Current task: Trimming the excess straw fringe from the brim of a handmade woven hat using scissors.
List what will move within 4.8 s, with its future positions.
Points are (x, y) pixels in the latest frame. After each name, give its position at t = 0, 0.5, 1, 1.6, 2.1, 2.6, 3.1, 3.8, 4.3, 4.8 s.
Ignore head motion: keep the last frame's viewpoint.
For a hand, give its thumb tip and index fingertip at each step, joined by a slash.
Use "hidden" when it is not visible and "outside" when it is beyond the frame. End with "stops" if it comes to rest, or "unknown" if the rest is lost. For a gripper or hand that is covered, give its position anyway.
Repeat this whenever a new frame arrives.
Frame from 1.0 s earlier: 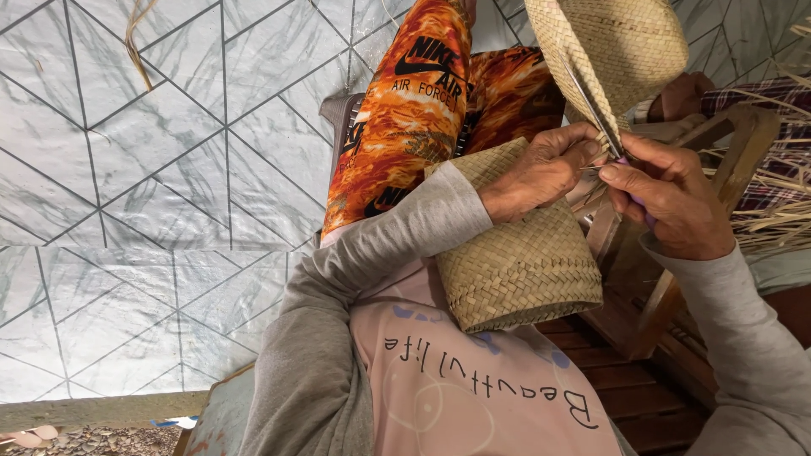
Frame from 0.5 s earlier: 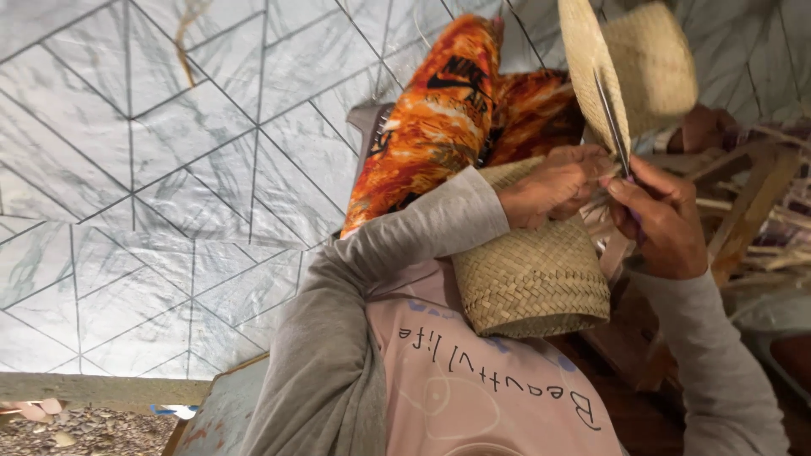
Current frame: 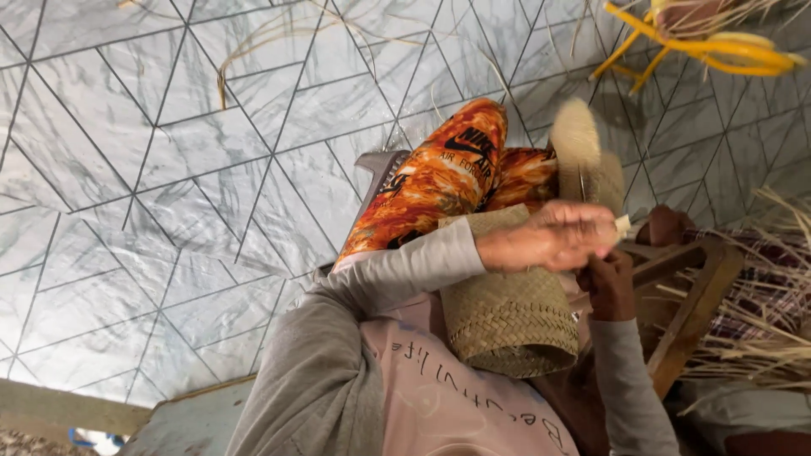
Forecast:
woven straw hat: (583, 158) (585, 161) (593, 164) (619, 145) (602, 131) (591, 115) (587, 104) (588, 110) stops
purple-handled scissors: (585, 196) (598, 203) (615, 211) (686, 198) (659, 193) (642, 204) (628, 186) (614, 195) (603, 187) (601, 188)
left hand: (597, 238)/(618, 236) (571, 369)/(568, 365) (538, 315)/(543, 307) (576, 268)/(581, 269) (592, 144)/(615, 156) (564, 107)/(590, 128) (604, 174)/(602, 197) (605, 193)/(606, 198) (598, 187)/(595, 202) (591, 184)/(584, 200)
right hand: (586, 245)/(582, 245) (587, 232)/(588, 210) (607, 229)/(613, 207) (676, 217)/(668, 200) (647, 220)/(642, 176) (631, 229)/(623, 205) (619, 211)/(614, 186) (603, 219)/(603, 187) (593, 215)/(596, 185) (591, 214)/(596, 176)

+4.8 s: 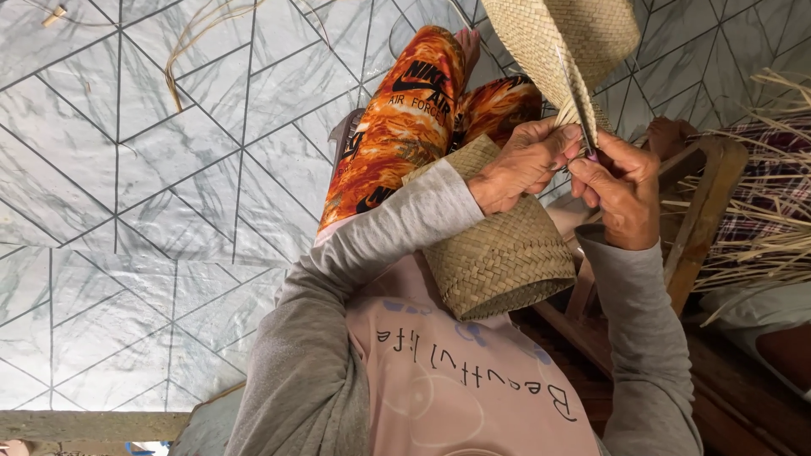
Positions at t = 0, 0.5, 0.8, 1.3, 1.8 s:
woven straw hat: (565, 44) (561, 53) (563, 60) (562, 62) (556, 65)
purple-handled scissors: (587, 137) (583, 135) (581, 137) (578, 131) (570, 131)
left hand: (575, 132)/(570, 152) (569, 143)/(576, 149) (564, 142)/(573, 147) (561, 140)/(566, 150) (555, 142)/(556, 154)
right hand: (578, 168)/(580, 124) (574, 166)/(570, 144) (567, 169)/(570, 135) (576, 152)/(566, 146) (571, 157)/(563, 137)

